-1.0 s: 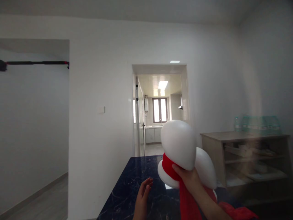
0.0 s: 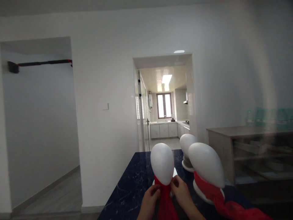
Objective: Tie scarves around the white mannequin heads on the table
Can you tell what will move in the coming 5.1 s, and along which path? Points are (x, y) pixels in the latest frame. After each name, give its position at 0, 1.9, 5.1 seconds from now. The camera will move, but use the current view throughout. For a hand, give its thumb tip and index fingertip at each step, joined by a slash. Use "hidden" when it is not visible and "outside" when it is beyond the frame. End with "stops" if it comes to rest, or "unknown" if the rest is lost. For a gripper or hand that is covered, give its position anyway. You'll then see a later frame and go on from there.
deep red scarf: (165, 200) (158, 195) (172, 209)
left hand: (161, 189)/(161, 187) (147, 183)/(148, 184) (165, 181)/(154, 168)
right hand: (170, 181)/(172, 185) (175, 178)/(173, 180) (179, 193)/(172, 183)

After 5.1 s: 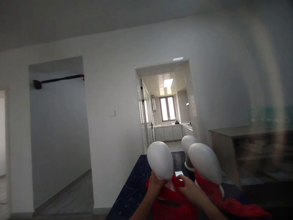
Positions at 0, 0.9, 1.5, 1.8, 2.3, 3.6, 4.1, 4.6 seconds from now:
white mannequin head: (161, 165) (127, 160) (134, 157) (140, 156) stops
deep red scarf: (172, 200) (163, 194) (159, 194) (161, 192) (161, 190) (162, 187) (159, 183) (158, 181)
left hand: (168, 180)/(158, 168) (133, 168)/(130, 166) (138, 165)/(134, 161) (143, 164)/(139, 158) (142, 163)/(141, 161) (167, 171)/(165, 171) unknown
right hand: (180, 189)/(174, 181) (187, 184)/(183, 183) (177, 191)/(170, 187) (174, 199)/(167, 194) (174, 199)/(168, 194) (175, 148)/(175, 147) (176, 179)/(174, 180) (174, 183)/(171, 185)

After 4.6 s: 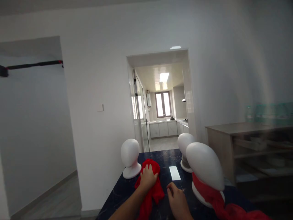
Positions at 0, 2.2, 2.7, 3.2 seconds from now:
deep red scarf: (151, 186) (147, 191) stops
light red thin scarf: (219, 200) hidden (201, 214) (196, 210)

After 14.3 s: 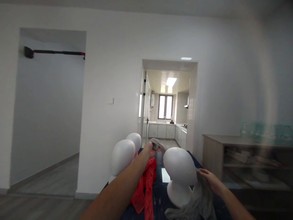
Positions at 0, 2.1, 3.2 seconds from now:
white mannequin head: (180, 173) (184, 173) (133, 187)
gray scarf: (198, 199) (148, 172) (160, 180)
left hand: (157, 142)/(158, 141) (155, 121)/(155, 121) unknown
right hand: (200, 171)/(198, 171) (182, 187)/(189, 180) outside/(133, 203)

